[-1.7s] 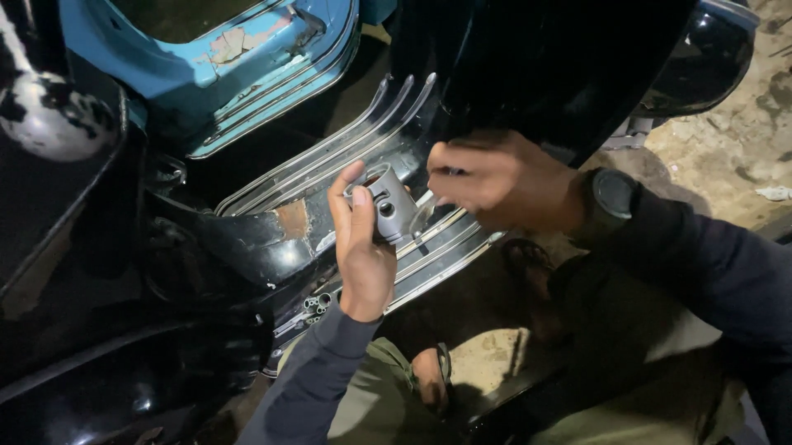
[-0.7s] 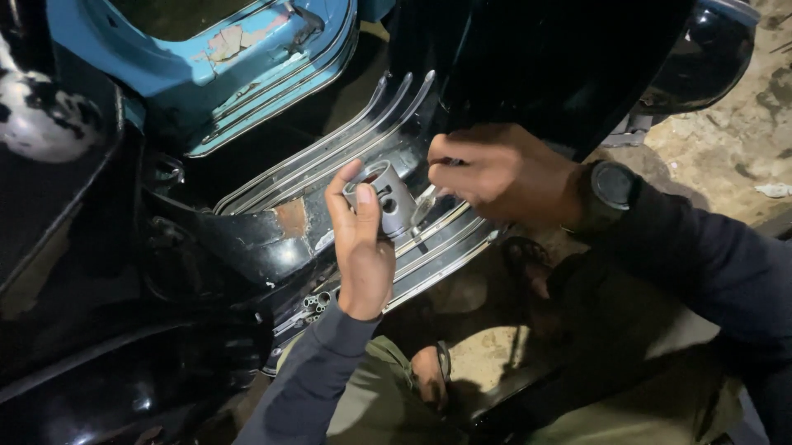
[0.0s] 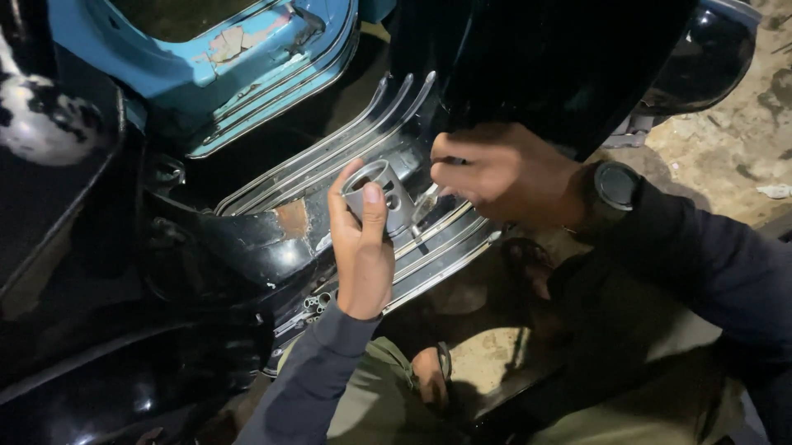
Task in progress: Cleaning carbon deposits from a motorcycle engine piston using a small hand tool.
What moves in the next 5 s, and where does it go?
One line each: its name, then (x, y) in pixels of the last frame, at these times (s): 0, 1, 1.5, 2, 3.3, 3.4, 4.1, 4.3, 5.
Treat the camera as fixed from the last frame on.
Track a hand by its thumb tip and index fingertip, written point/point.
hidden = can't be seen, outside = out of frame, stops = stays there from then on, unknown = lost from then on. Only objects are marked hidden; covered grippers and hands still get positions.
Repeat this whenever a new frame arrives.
small thin-handled cleaning brush: (434, 193) (429, 203) (432, 194) (427, 212) (430, 194) (426, 208) (430, 202) (428, 201) (424, 213)
left hand: (359, 190)/(347, 162) (364, 192)/(360, 167) (339, 197)/(357, 167) (344, 198)/(363, 166) (342, 195)/(364, 165) (344, 194)/(366, 165) (341, 195)/(363, 166) (339, 195)/(362, 165) (346, 195)/(368, 166)
right hand: (438, 196)/(438, 193) (439, 197)/(433, 189) (441, 188)/(428, 181) (427, 201)/(426, 196) (438, 188)/(429, 183) (428, 197)/(422, 192) (430, 195)/(428, 189) (425, 201)/(426, 197) (424, 206)/(427, 202)

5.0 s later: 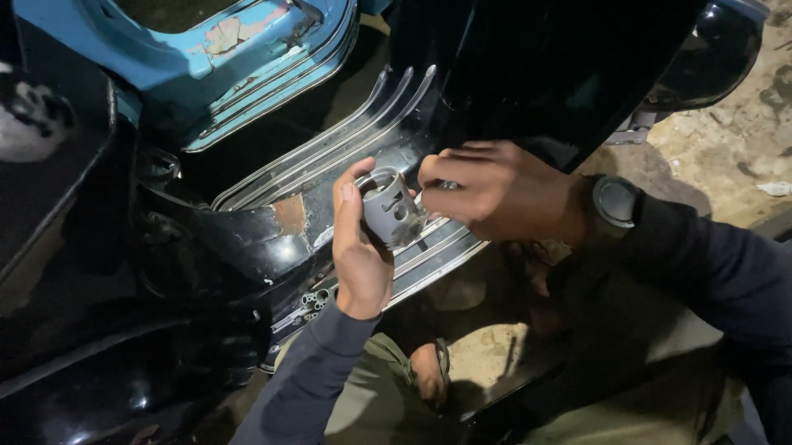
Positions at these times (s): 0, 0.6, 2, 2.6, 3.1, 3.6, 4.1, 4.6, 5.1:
small thin-handled cleaning brush: (424, 210) (437, 190) (433, 198) (435, 196) (433, 202) (437, 187) (433, 197) (432, 206) (436, 188)
right hand: (424, 203)/(427, 198) (447, 188)/(440, 184) (448, 184)/(434, 188) (453, 171)/(450, 189) (445, 179)/(446, 191) (448, 176)/(444, 182) (448, 182)/(444, 185) (444, 189)/(442, 193) (450, 178)/(447, 182)

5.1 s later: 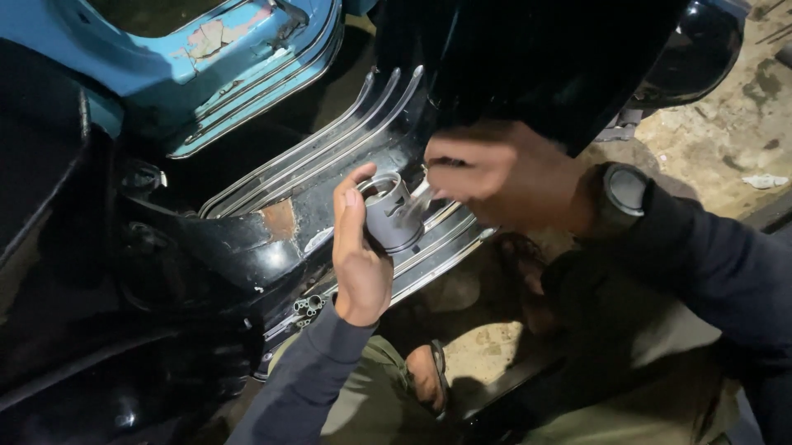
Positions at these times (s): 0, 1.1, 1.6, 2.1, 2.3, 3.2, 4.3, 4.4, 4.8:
small thin-handled cleaning brush: (426, 193) (426, 190) (429, 183) (427, 197) (438, 174) (430, 184) (426, 190) (434, 181) (435, 183)
left hand: (346, 194)/(366, 165) (352, 196)/(377, 169) (356, 197)/(381, 168) (376, 211)/(386, 168) (394, 232)/(378, 166) (410, 238)/(370, 173) (415, 234)/(373, 178) (409, 234)/(368, 180) (365, 224)/(374, 179)
right hand: (440, 182)/(436, 186) (438, 186)/(434, 179) (440, 179)/(436, 177) (437, 191)/(432, 190) (453, 166)/(447, 165) (438, 179)/(443, 180) (434, 193)/(451, 186) (436, 183)/(453, 177) (444, 185)/(448, 177)

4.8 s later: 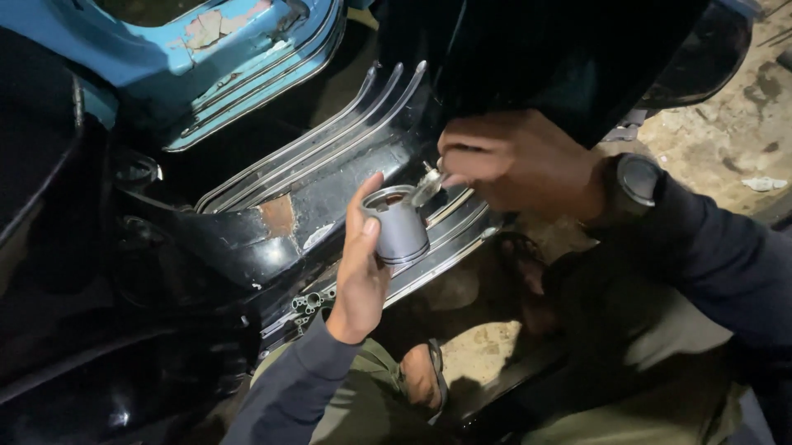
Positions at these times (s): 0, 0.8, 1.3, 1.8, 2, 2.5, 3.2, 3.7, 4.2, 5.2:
silver engine piston: (396, 224) (400, 224) (395, 223) (386, 219) (385, 218) (378, 216) (385, 215) (377, 216) (374, 217) (427, 198)
small thin-handled cleaning brush: (439, 180) (427, 200) (425, 218) (428, 206) (420, 227) (426, 218) (425, 218) (431, 209) (430, 212) (482, 134)
left hand: (369, 223)/(377, 176) (366, 218)/(386, 178) (358, 214)/(380, 174) (348, 211)/(372, 171) (344, 208)/(371, 171) (338, 205)/(364, 164) (342, 204)/(367, 162) (338, 205)/(364, 163) (330, 206)/(356, 166) (443, 226)/(384, 150)
right hand: (449, 183)/(453, 175) (442, 199)/(446, 194) (437, 209)/(437, 207) (439, 199)/(438, 200) (438, 211)/(436, 214) (436, 212)/(434, 207) (434, 214)/(433, 207) (436, 210)/(438, 196) (437, 214)/(442, 205) (488, 143)/(476, 125)

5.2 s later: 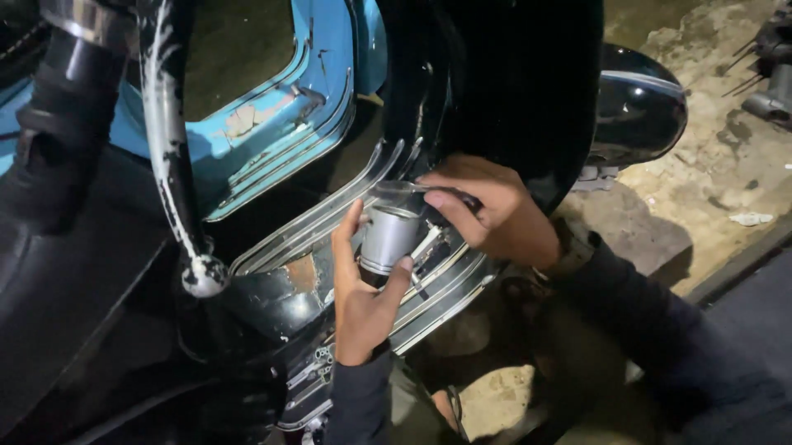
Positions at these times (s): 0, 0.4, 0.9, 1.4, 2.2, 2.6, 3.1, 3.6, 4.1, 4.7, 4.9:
silver engine piston: (390, 239) (383, 226) (387, 239) (389, 263) (387, 274) (374, 285) (356, 293) (353, 297) (356, 296) (362, 295) (364, 295)
small thin-handled cleaning brush: (421, 189) (440, 214) (443, 230) (448, 252) (438, 291) (413, 282) (372, 270) (394, 253) stops
left hand: (404, 260)/(353, 203) (405, 245)/(347, 198) (353, 263)/(357, 221) (349, 283)/(357, 233) (347, 288)/(366, 251) (331, 301)/(348, 259) (306, 313)/(333, 267) (301, 317)/(329, 270) (314, 306)/(332, 271) (330, 300)/(335, 269) (330, 298)/(338, 266)
right hand: (425, 196)/(416, 183) (449, 230)/(439, 205) (457, 254)/(451, 232) (465, 273)/(474, 258) (449, 302)/(452, 296) (420, 290)/(407, 278) (392, 265)/(374, 253) (407, 257)/(391, 254) (406, 266)/(391, 262) (407, 266)/(395, 256) (407, 267)/(395, 252)

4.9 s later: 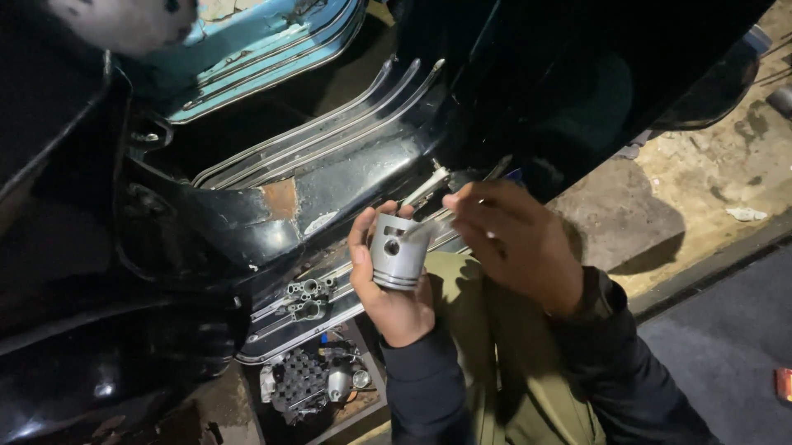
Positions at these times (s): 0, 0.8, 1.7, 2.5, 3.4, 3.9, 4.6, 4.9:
small thin-handled cleaning brush: (449, 211) (446, 223) (449, 214) (443, 233) (443, 236) (455, 214) (452, 220) (446, 233)
right hand: (457, 228)/(448, 208) (456, 226)/(444, 226) (458, 225)/(447, 224) (446, 236)/(444, 232) (446, 239)/(445, 240) (460, 223)/(452, 225) (454, 230)/(448, 235) (446, 240)/(440, 243)

